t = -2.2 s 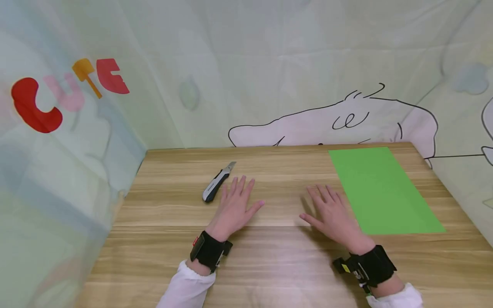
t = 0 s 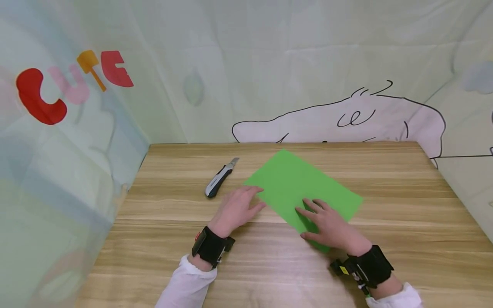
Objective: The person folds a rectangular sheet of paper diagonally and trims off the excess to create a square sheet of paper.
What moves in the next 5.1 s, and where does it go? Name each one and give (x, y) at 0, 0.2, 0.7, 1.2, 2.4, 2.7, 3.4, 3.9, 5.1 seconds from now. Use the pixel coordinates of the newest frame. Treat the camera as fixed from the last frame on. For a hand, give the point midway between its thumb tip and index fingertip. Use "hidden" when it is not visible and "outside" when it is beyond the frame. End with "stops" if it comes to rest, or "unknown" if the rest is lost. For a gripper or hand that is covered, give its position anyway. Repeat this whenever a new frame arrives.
green sheet of paper: (303, 196) (296, 199) (284, 205) (273, 199) (273, 195) (275, 194) (273, 194) (271, 191) (270, 190)
left hand: (270, 197) (277, 206) (285, 222) (277, 213) (273, 207) (274, 200) (283, 220) (276, 202) (278, 204)
right hand: (303, 220) (300, 225) (294, 236) (306, 223) (310, 208) (312, 202) (320, 203) (319, 194) (302, 212)

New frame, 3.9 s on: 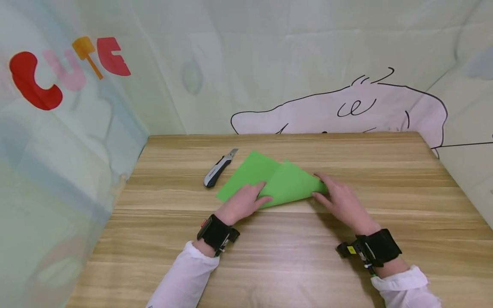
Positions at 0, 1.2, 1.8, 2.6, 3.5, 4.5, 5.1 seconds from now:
right hand: (319, 184) (301, 202) (300, 201) (302, 201) stops

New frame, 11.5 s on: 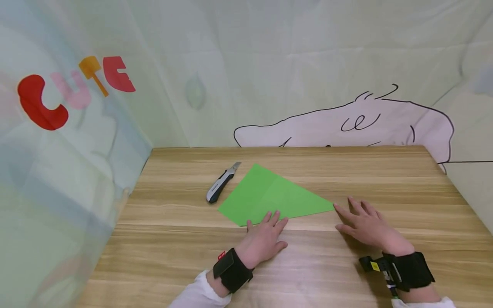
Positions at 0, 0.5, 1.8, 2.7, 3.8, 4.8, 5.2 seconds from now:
green sheet of paper: (270, 198) (271, 197) (286, 196) (285, 197) (297, 184) (309, 195) (304, 196)
left hand: (292, 229) (284, 226) (265, 207) (256, 208) (266, 185) (274, 192) (266, 187)
right hand: (338, 214) (341, 214) (317, 218) (318, 220) (330, 196) (353, 186) (350, 188)

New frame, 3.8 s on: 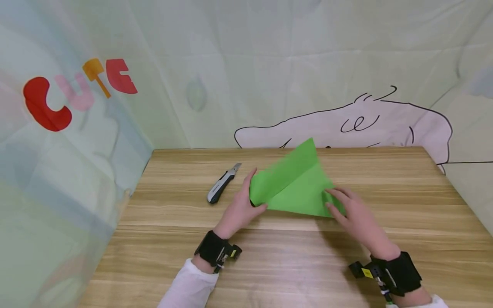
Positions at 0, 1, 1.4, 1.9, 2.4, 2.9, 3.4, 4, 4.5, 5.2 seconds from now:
green sheet of paper: (297, 184) (309, 195) (304, 196) (306, 208) (301, 208) (299, 194) (300, 188) (294, 185) (295, 188) (293, 189)
left hand: (267, 186) (275, 192) (267, 187) (261, 189) (266, 192) (269, 188) (268, 188) (268, 191) (267, 195) (271, 194)
right hand: (330, 196) (352, 186) (349, 188) (357, 191) (351, 197) (351, 193) (343, 197) (332, 189) (324, 197) (325, 197)

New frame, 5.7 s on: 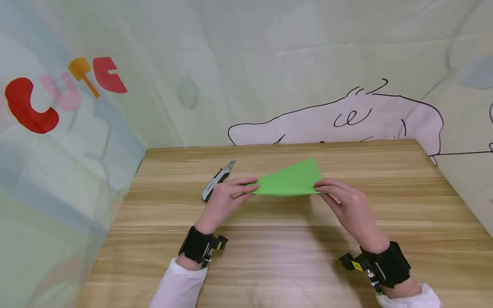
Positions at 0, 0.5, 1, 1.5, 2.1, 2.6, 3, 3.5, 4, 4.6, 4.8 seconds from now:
green sheet of paper: (290, 181) (288, 183) (291, 183) (289, 184) (290, 190) (286, 204) (288, 208) (290, 208) (293, 208) stops
left hand: (262, 191) (257, 192) (257, 190) (254, 189) (261, 196) (283, 205) (285, 208) (286, 210) stops
right hand: (323, 192) (322, 191) (327, 188) (328, 189) (321, 192) (305, 210) (301, 207) (302, 206) (309, 203) stops

